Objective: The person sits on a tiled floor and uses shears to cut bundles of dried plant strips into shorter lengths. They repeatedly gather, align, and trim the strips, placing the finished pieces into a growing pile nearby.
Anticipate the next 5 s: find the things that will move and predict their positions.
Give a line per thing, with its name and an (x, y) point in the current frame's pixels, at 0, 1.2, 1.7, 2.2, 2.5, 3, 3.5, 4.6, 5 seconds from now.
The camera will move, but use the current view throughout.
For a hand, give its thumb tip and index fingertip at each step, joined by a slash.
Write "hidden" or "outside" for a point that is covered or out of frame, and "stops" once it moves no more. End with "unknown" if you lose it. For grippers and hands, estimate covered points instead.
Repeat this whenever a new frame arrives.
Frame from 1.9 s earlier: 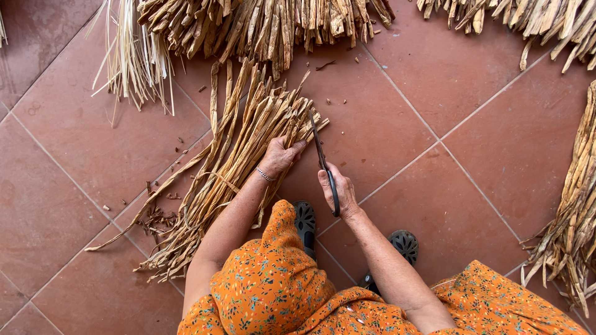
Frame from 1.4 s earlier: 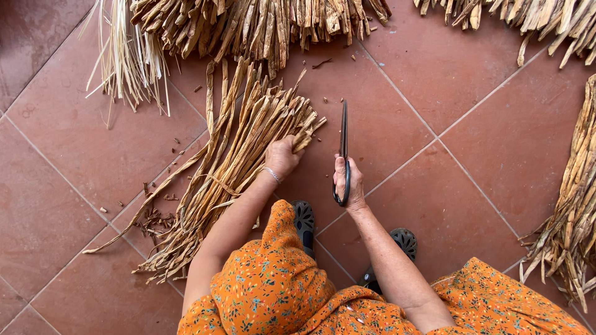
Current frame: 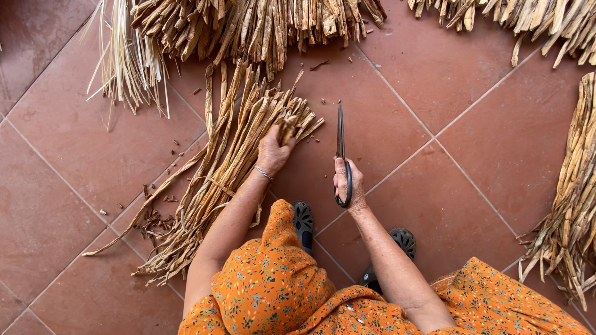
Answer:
black-handled metal shears: (342, 156) (319, 166) (337, 159) (329, 160) (326, 160) (322, 163) stops
left hand: (292, 139)/(287, 136) (305, 143)/(306, 145) (301, 141)/(293, 135) (295, 140)/(298, 130) (296, 147)/(300, 144) (300, 148)/(301, 148) (301, 142)/(302, 146) (276, 127)/(274, 128) (275, 135)/(273, 129)
right hand: (338, 160)/(333, 160) (318, 174)/(321, 166) (331, 163)/(329, 159) (329, 165)/(326, 156) (326, 166)/(324, 156) (319, 171)/(323, 161) (315, 173)/(318, 162) stops

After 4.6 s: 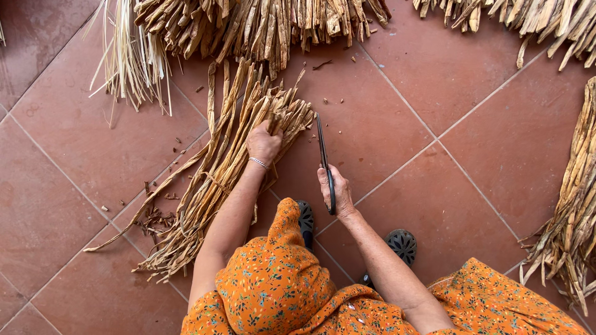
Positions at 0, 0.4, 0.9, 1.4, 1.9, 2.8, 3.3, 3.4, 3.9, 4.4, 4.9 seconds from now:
bunch of dried tan plant strips: (263, 147) (264, 152) (268, 153) (269, 155) (274, 156) (269, 156) (269, 155) (271, 155) (268, 155) (272, 153) (272, 158)
left hand: (279, 128)/(278, 129) (279, 136)/(277, 130) (288, 141)/(283, 140) (294, 143)/(292, 139) (299, 145)/(300, 140) (293, 150)/(295, 141) (291, 143)/(288, 138) (295, 144)/(290, 142) (286, 136)/(283, 129) (291, 141)/(282, 137) (291, 149)/(293, 142)

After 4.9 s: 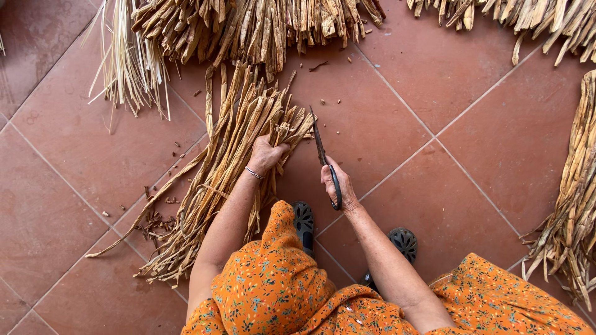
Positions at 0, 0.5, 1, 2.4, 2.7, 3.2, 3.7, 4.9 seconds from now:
left hand: (287, 147)/(289, 140) (295, 141)/(294, 135) (296, 141)/(296, 136) (293, 147)/(287, 143) (290, 146)/(284, 143) (288, 147)/(287, 144) (290, 148)/(290, 146) (300, 146)/(298, 149)
right hand: (324, 167)/(324, 155) (311, 175)/(318, 161) (314, 171)/(319, 161) (324, 164)/(326, 158) (324, 165)/(326, 158) (324, 168)/(325, 158) (319, 168)/(324, 157) (314, 171)/(317, 164)

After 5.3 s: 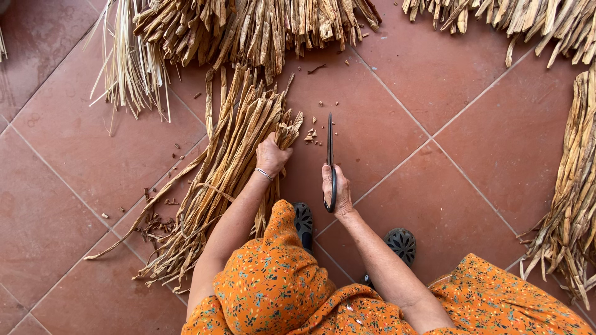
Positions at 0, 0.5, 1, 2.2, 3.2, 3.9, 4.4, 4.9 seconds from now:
black-handled metal shears: (331, 163) (323, 162) (321, 162) (315, 161) (329, 154) (313, 161) (312, 161) (326, 156)
right hand: (324, 166)/(324, 167) (321, 167)/(324, 162) (317, 170)/(322, 160) (320, 165)/(312, 162) (328, 157)/(322, 160) (318, 168)/(313, 158) (313, 167)/(312, 158) (324, 159)/(318, 163)

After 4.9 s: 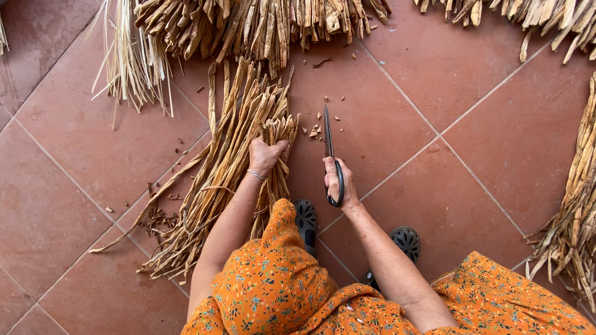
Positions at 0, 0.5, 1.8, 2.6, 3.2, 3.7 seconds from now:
bunch of dried tan plant strips: (274, 162) (277, 159) (280, 161) (274, 175) (280, 169) (278, 171)
left hand: (285, 141)/(282, 142) (291, 145)/(286, 146) (292, 149)/(286, 143) (289, 168)/(289, 157) (296, 154)/(294, 156) (296, 157)/(294, 156)
right hand: (329, 158)/(323, 162) (326, 161)/(324, 161) (327, 160)/(325, 160) (327, 162)/(327, 152) (316, 168)/(318, 163) (316, 166)/(326, 145)

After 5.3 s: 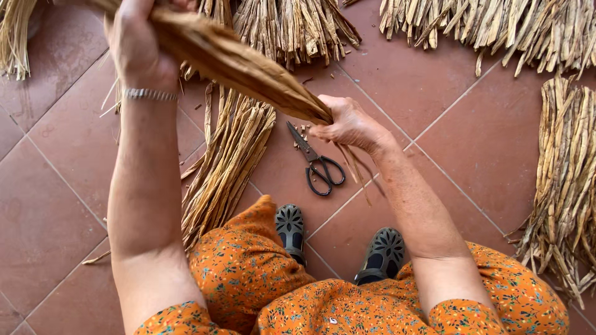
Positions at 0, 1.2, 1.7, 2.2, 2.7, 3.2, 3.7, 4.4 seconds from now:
black-handled metal shears: (313, 160) (313, 160) (313, 160) (328, 144) (316, 138) (269, 154) (265, 165) (270, 155)
bunch of dried tan plant strips: (228, 61) (286, 150) (266, 142) (257, 139) (218, 136) (217, 166) (198, 186) (218, 197)
left hand: outside (302, 157)/(302, 124) (284, 134)/(286, 146) (271, 128)/(270, 144) (227, 127)/(230, 139) (222, 163)/(228, 174) (197, 186)/(212, 198) (222, 200)/(228, 218)
right hand: (313, 133)/(308, 117) (319, 132)/(317, 132) (353, 145)/(360, 142) (330, 167)/(338, 154) (339, 158)/(316, 161) (291, 163)/(277, 177) (285, 176)/(279, 187) (287, 165)/(287, 179)

